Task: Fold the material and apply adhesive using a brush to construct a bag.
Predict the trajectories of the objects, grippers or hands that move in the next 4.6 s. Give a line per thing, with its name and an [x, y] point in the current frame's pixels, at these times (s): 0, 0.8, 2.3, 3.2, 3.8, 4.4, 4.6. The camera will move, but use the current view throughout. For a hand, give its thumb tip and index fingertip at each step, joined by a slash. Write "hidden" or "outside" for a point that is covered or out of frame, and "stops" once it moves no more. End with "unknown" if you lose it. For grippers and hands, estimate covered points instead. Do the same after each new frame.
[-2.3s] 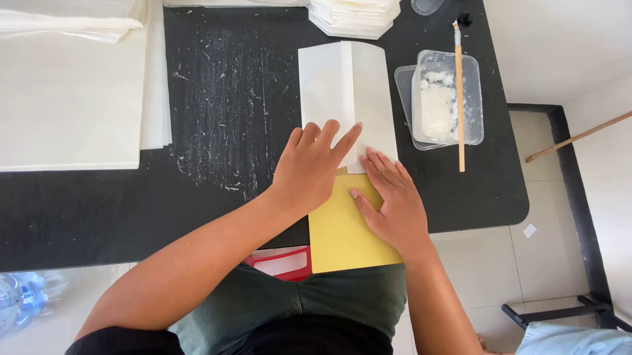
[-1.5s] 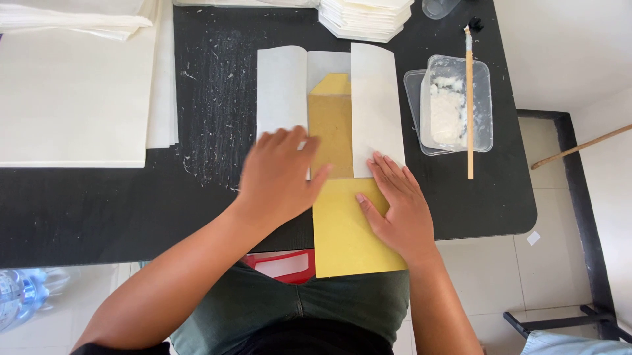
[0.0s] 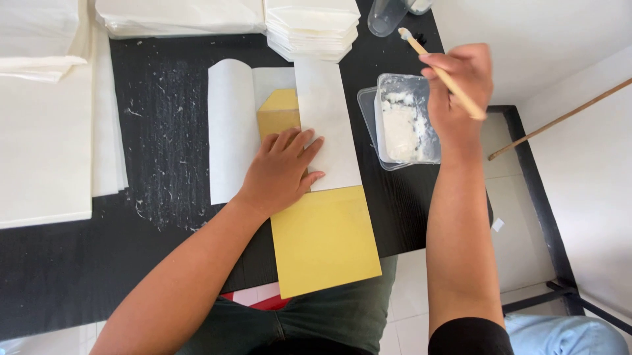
long wooden glue brush: [441, 73] [486, 74] [504, 80] [486, 81] [501, 85] [501, 77] [504, 78]
right hand: [431, 66]/[422, 57] [467, 70]/[468, 73] [490, 80]/[479, 71] [471, 82]/[461, 74] [509, 73]/[498, 71] [491, 74]/[484, 63] [496, 74]/[487, 64]

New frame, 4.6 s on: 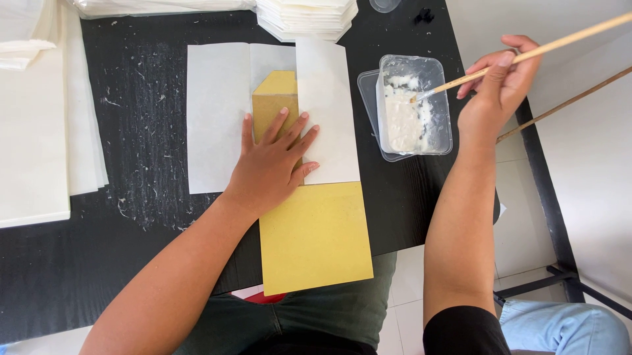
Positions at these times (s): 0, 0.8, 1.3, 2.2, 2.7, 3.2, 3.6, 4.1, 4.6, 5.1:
long wooden glue brush: [519, 58] [427, 43] [269, 66] [286, 91] [283, 85] [277, 91] [280, 84] [273, 85] [292, 79] [292, 80]
left hand: [314, 163]/[316, 128] [324, 142]/[313, 112] [310, 144]/[289, 97] [240, 124]/[256, 108] [250, 143]/[254, 134] [227, 154]/[235, 137] [240, 135]/[245, 126] [289, 149]/[279, 124] [307, 152]/[296, 119] [303, 150]/[293, 117]
right hand: [510, 54]/[501, 42] [470, 40]/[463, 43] [219, 107]/[222, 97] [233, 126]/[235, 107] [232, 126]/[234, 107] [231, 123]/[236, 106] [228, 126]/[233, 109] [228, 130]/[233, 116] [243, 107]/[242, 90] [242, 110]/[240, 91]

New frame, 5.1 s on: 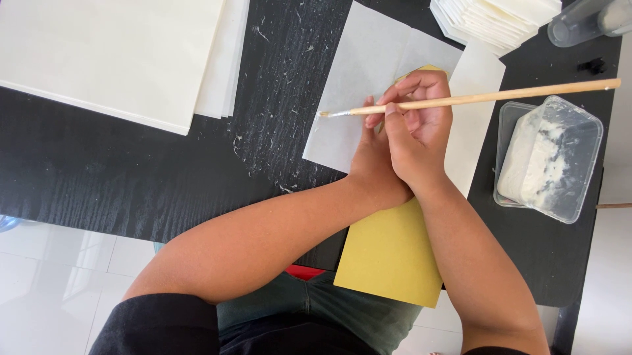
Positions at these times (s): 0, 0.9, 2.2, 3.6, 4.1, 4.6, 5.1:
long wooden glue brush: [470, 99] [450, 99] [475, 81] [460, 62] [459, 103] [466, 93] [460, 100]
left hand: [413, 164]/[415, 125] [418, 162]/[416, 120] [419, 163]/[426, 106] [424, 170]/[426, 117] [415, 164]/[429, 110] [424, 166]/[429, 111] [421, 165]/[428, 111]
right hand: [389, 105]/[403, 86] [371, 124]/[383, 107] [397, 75]/[407, 74] [393, 63]/[399, 76] [396, 76]/[402, 70] [397, 79]/[402, 82] [391, 87]/[396, 92]

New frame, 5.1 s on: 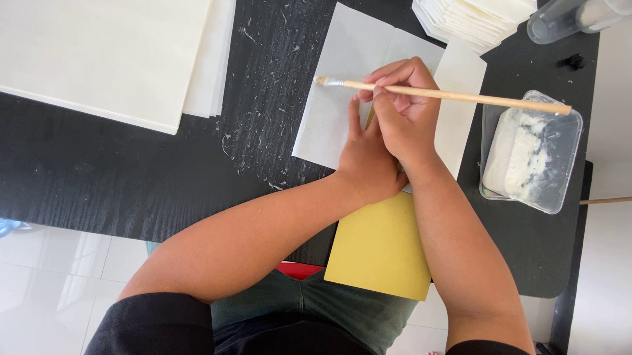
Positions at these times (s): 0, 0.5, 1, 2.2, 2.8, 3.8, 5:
long wooden glue brush: [443, 95] [448, 94] [442, 64] [450, 72] [450, 75] [451, 61] outside
left hand: [411, 161]/[416, 108] [413, 164]/[415, 111] [419, 168]/[418, 117] [420, 167]/[419, 113] [419, 167]/[420, 114] [419, 166]/[420, 114] [428, 166]/[432, 114]
right hand: [377, 84]/[382, 89] [377, 90]/[382, 99] [390, 63]/[395, 69] [385, 68]/[393, 71] [390, 66]/[397, 60] [393, 54]/[400, 59] outside

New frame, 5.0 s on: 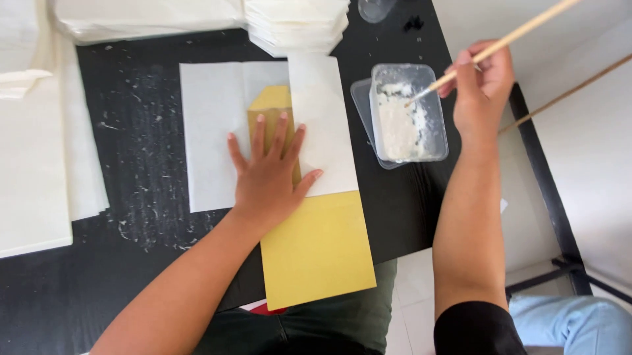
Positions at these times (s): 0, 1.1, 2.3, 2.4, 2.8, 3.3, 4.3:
long wooden glue brush: [491, 49] [488, 59] [194, 36] [193, 36] [192, 39] [201, 24] [203, 23]
left hand: [319, 170]/[302, 125] [319, 171]/[302, 125] [311, 159]/[291, 115] stops
right hand: [463, 54]/[468, 55] [477, 49]/[480, 51] [173, 61]/[175, 39] [173, 62]/[175, 41] [173, 63]/[175, 44] [178, 48]/[183, 33] [172, 53]/[181, 40]

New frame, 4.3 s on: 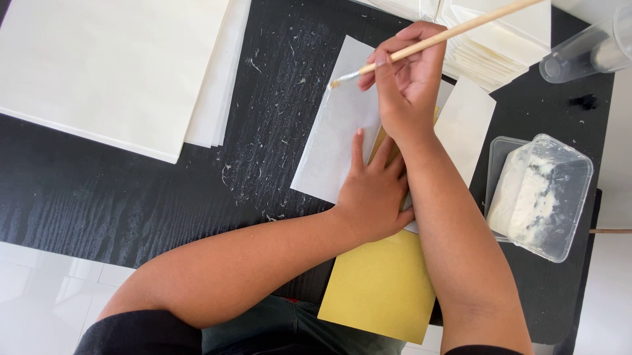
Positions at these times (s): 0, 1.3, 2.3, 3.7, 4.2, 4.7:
long wooden glue brush: [436, 39] [443, 37] [455, 32] [478, 26] [414, 45] [467, 27]
right hand: [380, 52]/[398, 43] [379, 51]/[395, 41] [392, 47]/[405, 35] [398, 32]/[408, 37] [376, 54]/[390, 53] [393, 35]/[404, 38]

